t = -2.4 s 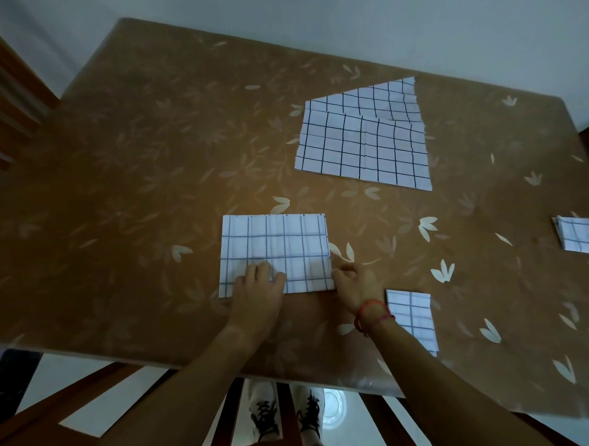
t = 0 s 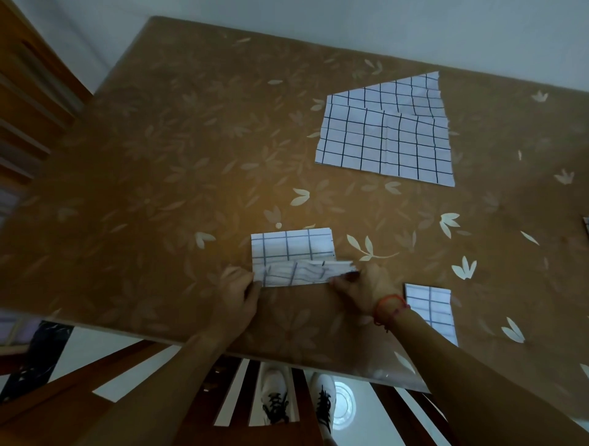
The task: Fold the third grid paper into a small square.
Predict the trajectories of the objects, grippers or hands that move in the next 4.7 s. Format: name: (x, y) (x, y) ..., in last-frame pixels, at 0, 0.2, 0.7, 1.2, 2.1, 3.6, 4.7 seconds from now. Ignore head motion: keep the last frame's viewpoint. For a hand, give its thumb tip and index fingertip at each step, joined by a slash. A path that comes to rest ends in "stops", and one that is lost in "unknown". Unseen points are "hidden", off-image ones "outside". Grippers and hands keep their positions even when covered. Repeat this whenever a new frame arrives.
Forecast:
white grid paper: (296, 259) (296, 259) (291, 259) (286, 259) (288, 259) (292, 259) (301, 271)
left hand: (258, 280)/(259, 287) (255, 277)/(254, 276) (253, 280)/(249, 265) (257, 270)/(254, 247) (259, 271)/(251, 243) (261, 270)/(253, 236) (278, 298)/(281, 280)
right hand: (337, 293)/(349, 297) (348, 292)/(358, 304) (323, 261)/(328, 246) (305, 255)/(311, 228) (305, 269)/(319, 233) (304, 236)/(312, 242) (355, 322)/(356, 320)

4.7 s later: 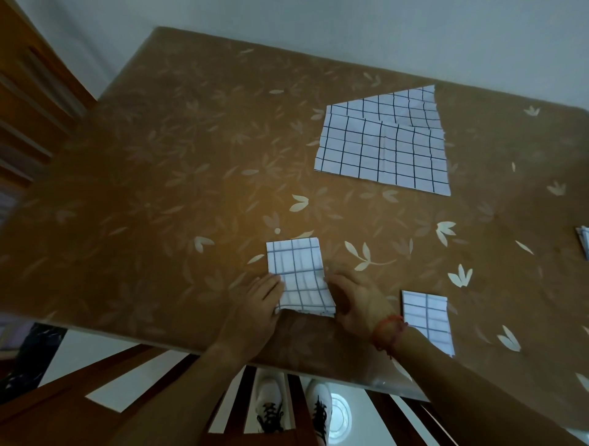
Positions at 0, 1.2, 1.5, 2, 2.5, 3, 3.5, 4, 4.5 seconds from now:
white grid paper: (299, 277) (298, 260) (296, 258) (299, 255) (292, 260) (292, 260) (295, 266) (299, 270) (293, 261)
left hand: (276, 303)/(279, 285) (271, 267)/(272, 246) (272, 268)/(272, 248) (269, 269)/(271, 246) (269, 269)/(271, 246) (274, 269)/(275, 240) (273, 259)/(277, 248) (285, 260)/(286, 251) (275, 266)/(275, 259)
right hand: (352, 329)/(354, 327) (316, 260)/(318, 249) (313, 256)/(316, 236) (279, 265)/(278, 241) (302, 267)/(309, 237) (298, 267)/(301, 227) (300, 268)/(301, 239) (301, 255)/(294, 252) (307, 260)/(310, 254)

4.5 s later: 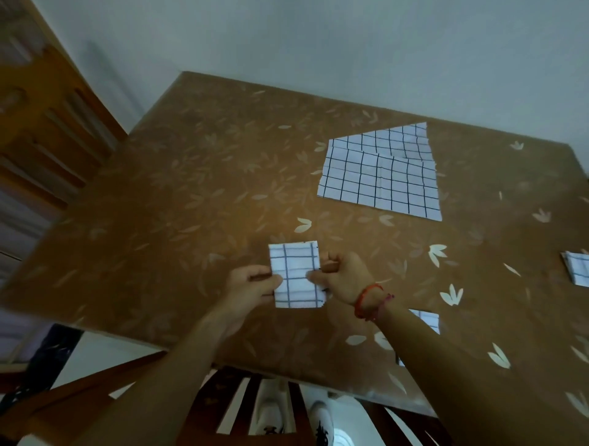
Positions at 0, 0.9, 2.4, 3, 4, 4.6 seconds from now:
white grid paper: (296, 275) (199, 286) (167, 274) stops
left hand: (280, 279)/(281, 273) (171, 275)/(174, 274) (152, 266)/(151, 262) (152, 272)/(159, 253) (161, 276)/(163, 246) (128, 311)/(146, 280)
right hand: (309, 274)/(311, 269) (224, 287)/(231, 287) (183, 275)/(188, 272) (172, 262)/(175, 264) (152, 282)/(163, 247) (166, 285)/(179, 250)

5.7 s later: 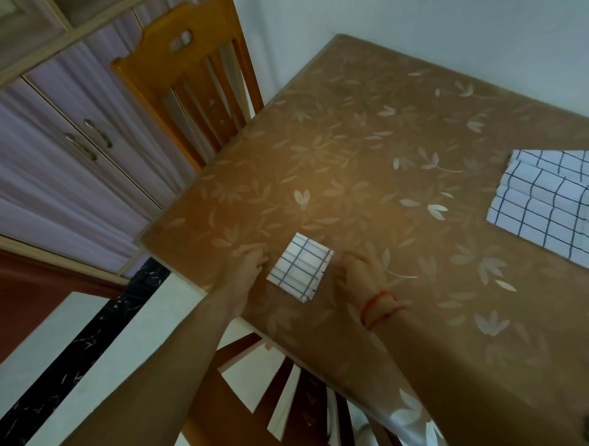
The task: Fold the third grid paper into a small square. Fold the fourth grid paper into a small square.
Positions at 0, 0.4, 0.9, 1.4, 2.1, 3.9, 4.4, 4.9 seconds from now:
white grid paper: (547, 201) (547, 201) (547, 201) (547, 201) (547, 201) (519, 205) (504, 218) (484, 239)
left hand: (264, 250)/(272, 246) (275, 245)/(282, 244) (278, 246)/(287, 245) (293, 243)/(300, 241) (530, 298)/(501, 246) (540, 259)/(522, 229) (510, 241)/(524, 242) (493, 266)/(501, 271)
right hand: (340, 255)/(332, 253) (332, 264)/(323, 264) (333, 262)/(324, 266) (354, 269)/(343, 270) outside outside outside outside

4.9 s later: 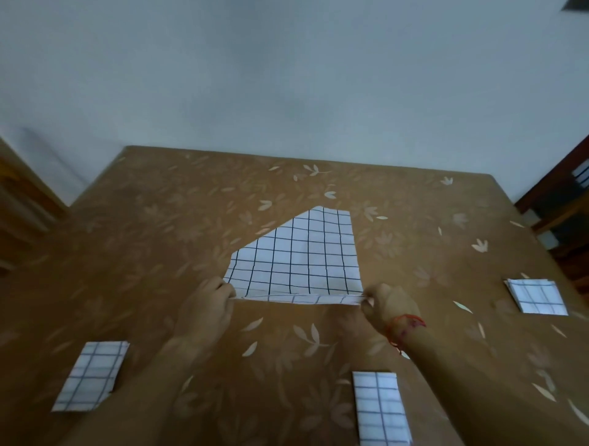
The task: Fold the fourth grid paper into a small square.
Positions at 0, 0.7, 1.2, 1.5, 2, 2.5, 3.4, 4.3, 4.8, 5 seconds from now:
white grid paper: (299, 261) (292, 270) (291, 280) (292, 289) (291, 285) (293, 281) (290, 242) (278, 285) (268, 288) (268, 288)
left hand: (227, 299)/(232, 301) (215, 307)/(222, 310) (221, 286)/(220, 284) (226, 317)/(224, 298) (229, 290)/(228, 294) (228, 318)/(235, 293) (238, 233)/(227, 225) (216, 305)/(206, 295) (205, 317)/(198, 308) (229, 329)/(231, 316)
right hand: (371, 322)/(368, 322) (355, 305)/(357, 303) (371, 326)/(373, 330) (354, 291)/(356, 291) (358, 313)/(367, 306) (357, 288)/(363, 296) (357, 225)/(357, 231) (344, 305)/(352, 308) (335, 296)/(341, 287) (331, 324)/(337, 328)

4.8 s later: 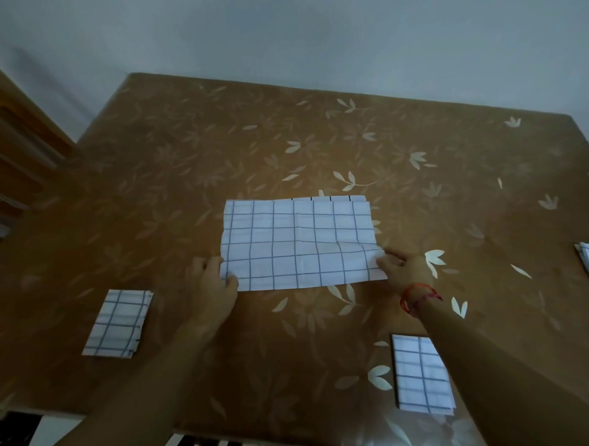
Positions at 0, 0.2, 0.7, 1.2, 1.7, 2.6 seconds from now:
left hand: (232, 271)/(223, 261) (258, 286)/(260, 271) (283, 306)/(279, 288) (258, 315)/(251, 297) (241, 312)/(230, 286) (243, 313)/(231, 282)
right hand: (378, 255)/(383, 245) (371, 285)/(376, 288) (304, 307)/(311, 281) (276, 320)/(284, 292) (337, 306)/(353, 275) (343, 245)/(368, 239)

